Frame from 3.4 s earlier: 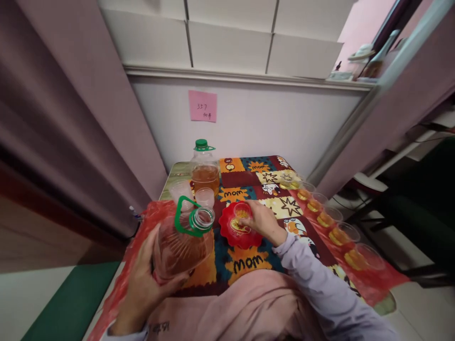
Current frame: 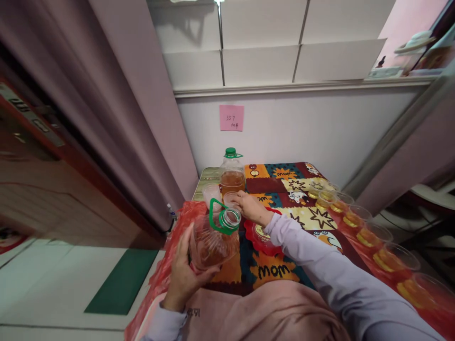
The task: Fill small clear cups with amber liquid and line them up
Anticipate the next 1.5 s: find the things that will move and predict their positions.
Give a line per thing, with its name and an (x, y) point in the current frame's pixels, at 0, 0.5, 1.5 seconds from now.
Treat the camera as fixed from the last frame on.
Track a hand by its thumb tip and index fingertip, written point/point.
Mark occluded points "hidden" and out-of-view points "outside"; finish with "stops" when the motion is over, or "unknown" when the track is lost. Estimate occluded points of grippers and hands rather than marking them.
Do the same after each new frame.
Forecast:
small clear plastic cup: (231, 201) (231, 199) (268, 228)
right hand: (234, 205)/(228, 202) (234, 204)/(232, 206) (274, 230)/(268, 227)

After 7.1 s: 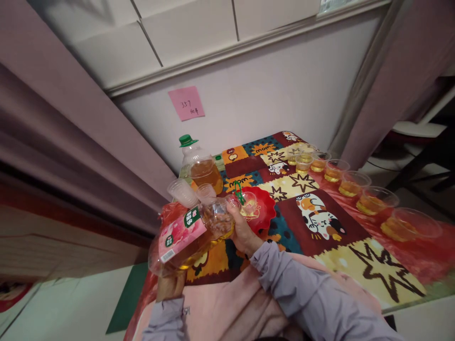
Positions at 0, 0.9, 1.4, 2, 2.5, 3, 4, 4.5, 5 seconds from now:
left hand: (167, 245)/(168, 233) (172, 246)/(172, 236) (172, 247)/(174, 238) stops

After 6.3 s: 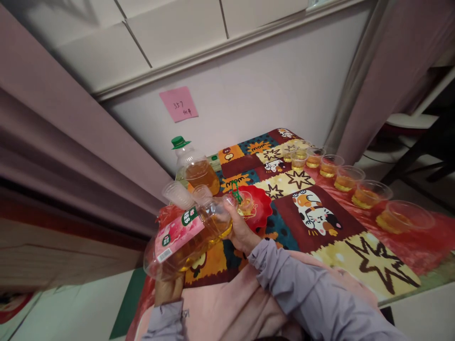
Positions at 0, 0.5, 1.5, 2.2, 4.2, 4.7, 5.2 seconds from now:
open plastic bottle with green handle and pink label: (189, 234) (190, 233) (196, 236) (199, 231) hidden hidden (181, 242)
small clear plastic cup: (245, 204) (245, 204) (245, 204) (245, 204) (291, 168) (307, 168) (310, 172)
left hand: (162, 252)/(167, 243) (162, 252)/(166, 243) (165, 248)/(170, 240) (203, 252)/(181, 220) unknown
right hand: (223, 199)/(211, 210) (223, 199)/(211, 212) (216, 206)/(216, 204) (198, 225)/(203, 215) (286, 176)/(291, 165) (304, 171)/(311, 161) (305, 168)/(316, 162)

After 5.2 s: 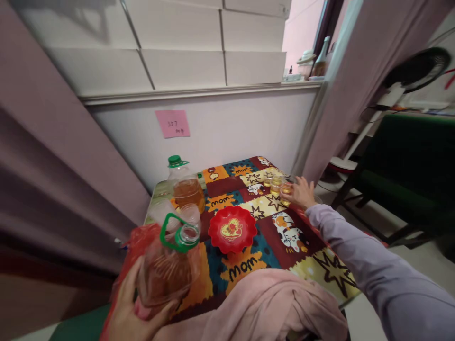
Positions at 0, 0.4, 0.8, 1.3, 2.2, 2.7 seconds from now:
open plastic bottle with green handle and pink label: (167, 268) (172, 273) (177, 269) (177, 270) (177, 264) (180, 263)
small clear plastic cup: (189, 214) (189, 214) (190, 215) (191, 217) (236, 228) (235, 227)
left hand: (169, 289)/(140, 259) (174, 297)/(141, 264) (179, 299)/(144, 266) (179, 301)/(140, 269) (179, 293)/(144, 260) (183, 290)/(149, 257)
right hand: (282, 194)/(291, 189) (262, 193)/(262, 189) (195, 223)/(189, 217) (193, 224)/(191, 226) (239, 228)/(239, 233) (235, 225)/(234, 212)

